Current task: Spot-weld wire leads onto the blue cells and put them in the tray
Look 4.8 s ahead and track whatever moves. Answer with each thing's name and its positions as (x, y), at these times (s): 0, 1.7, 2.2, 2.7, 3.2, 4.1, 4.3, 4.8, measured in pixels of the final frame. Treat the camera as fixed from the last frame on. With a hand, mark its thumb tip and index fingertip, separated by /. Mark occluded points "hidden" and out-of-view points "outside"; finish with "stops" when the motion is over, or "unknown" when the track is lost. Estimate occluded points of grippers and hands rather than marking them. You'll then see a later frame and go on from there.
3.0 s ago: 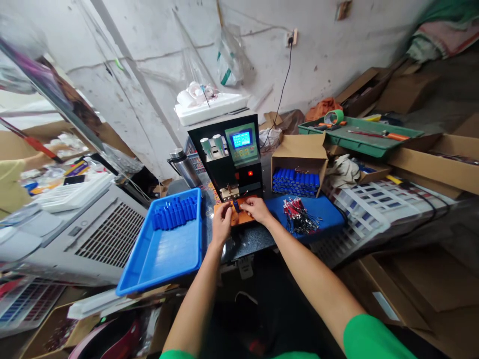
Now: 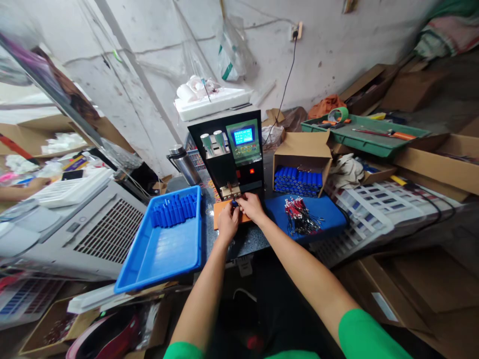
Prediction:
blue cylindrical cell: (234, 204) (235, 204) (237, 206) (300, 173) (298, 172) hidden hidden hidden
red and black wire lead: hidden hidden hidden hidden hidden (289, 194) (291, 184) (286, 183)
right hand: (234, 197)/(238, 202) (241, 204)/(242, 206) (236, 207)/(238, 205) (296, 171)/(296, 165) (297, 172)/(296, 167) (290, 191)/(290, 190) (289, 180)/(289, 183) (283, 170)/(283, 174)

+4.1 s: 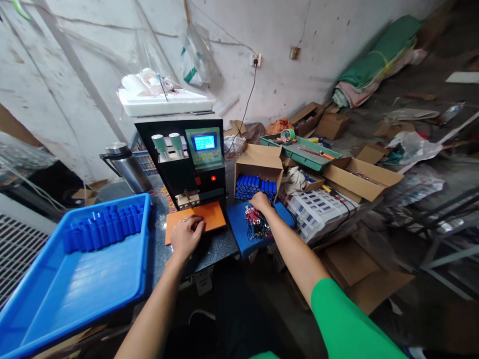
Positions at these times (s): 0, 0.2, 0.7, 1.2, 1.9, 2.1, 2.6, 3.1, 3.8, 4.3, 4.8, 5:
blue cylindrical cell: hidden hidden hidden hidden hidden hidden (135, 233) (133, 225) (191, 221) stops
red and black wire lead: (251, 205) (252, 196) (246, 195) (215, 229) (199, 239) (206, 223) (205, 222) (204, 222) (205, 215) (200, 212) stops
left hand: (203, 220)/(203, 221) (203, 221)/(204, 221) (202, 221)/(202, 218) (215, 235)/(214, 231) (200, 243)/(199, 246) (165, 239)/(165, 235) (137, 240)/(142, 225) (150, 223)/(145, 216) (201, 219)/(200, 215) stops
right hand: (251, 202)/(251, 201) (250, 191)/(250, 194) (244, 182)/(244, 186) (214, 211)/(214, 213) (198, 239)/(201, 240) (199, 228)/(202, 230) (199, 224)/(202, 227) (202, 220)/(203, 223) (205, 212)/(206, 217) (198, 210)/(197, 214) stops

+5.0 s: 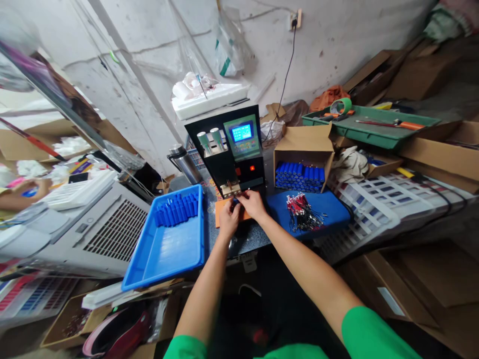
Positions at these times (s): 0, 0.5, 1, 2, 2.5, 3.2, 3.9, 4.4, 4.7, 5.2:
left hand: (240, 203)/(240, 197) (240, 203)/(240, 197) (240, 203)/(240, 198) (240, 209)/(241, 211) (241, 214)/(242, 205) (242, 203)/(241, 201) stops
right hand: (237, 195)/(237, 198) (237, 195)/(237, 198) (242, 199)/(244, 203) (242, 204)/(245, 206) (246, 199)/(249, 204) (247, 196)/(250, 203) (243, 195)/(245, 200) (239, 196)/(240, 199) stops

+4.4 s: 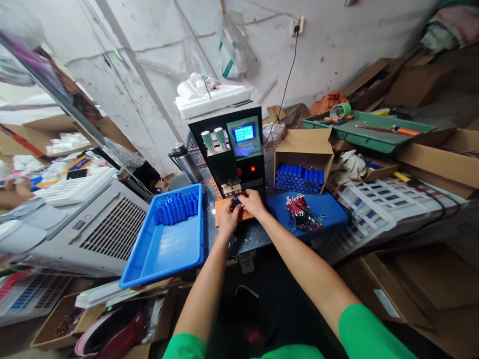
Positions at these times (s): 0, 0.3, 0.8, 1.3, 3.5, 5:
red and black wire lead: hidden hidden hidden hidden (291, 190) (264, 200)
left hand: (241, 204)/(242, 200) (241, 204)/(241, 200) (241, 205)/(241, 202) (241, 205)/(242, 202) (243, 202)/(241, 199) (260, 211)/(258, 207)
right hand: (239, 195)/(240, 199) (239, 196)/(240, 199) (239, 196)/(240, 199) (245, 197)/(245, 197) (292, 185)/(290, 187) (261, 186)/(264, 189)

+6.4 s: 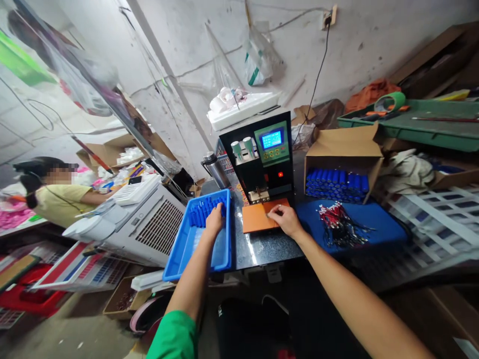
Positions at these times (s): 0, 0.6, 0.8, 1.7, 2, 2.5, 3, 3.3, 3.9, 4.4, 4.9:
blue cylindrical cell: (222, 208) (242, 204) (257, 207) (261, 204) (260, 205) (261, 204) (261, 204) stops
red and black wire lead: (272, 211) (278, 206) (275, 205) (267, 200) (266, 200) (266, 200) (267, 200) (271, 201) (273, 206) (274, 205) (269, 209)
left hand: (223, 217)/(224, 205) (247, 207)/(243, 201) (268, 207)/(266, 205) (269, 206)/(267, 201) (268, 206)/(267, 202) (269, 206)/(267, 202) (268, 205)/(267, 200) (268, 206)/(267, 201) (259, 212)/(259, 208) (265, 215)/(266, 218) (266, 213)/(266, 217)
right hand: (269, 213)/(271, 215) (277, 203)/(277, 206) (277, 202)/(277, 205) (267, 198)/(267, 201) (266, 198)/(265, 201) (267, 198)/(265, 201) (267, 199)/(266, 200) (271, 202)/(269, 204) (272, 203)/(274, 206) (272, 202)/(274, 205) (268, 211)/(269, 212)

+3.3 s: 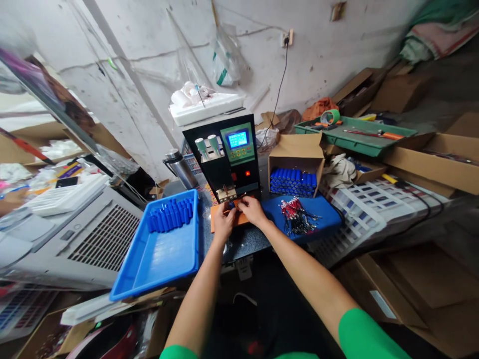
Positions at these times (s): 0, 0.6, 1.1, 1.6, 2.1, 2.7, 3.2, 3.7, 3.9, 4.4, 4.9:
left hand: (236, 207)/(234, 203) (227, 214)/(227, 210) (233, 217)/(234, 220) (233, 214)/(234, 219) (237, 219)/(239, 206) (237, 207)/(237, 208) stops
right hand: (239, 203)/(237, 206) (239, 204)/(241, 207) (239, 203)/(242, 206) (236, 213)/(236, 214) (242, 203)/(244, 207) (243, 202)/(244, 207) (240, 201)/(241, 205) (234, 201)/(235, 204) stops

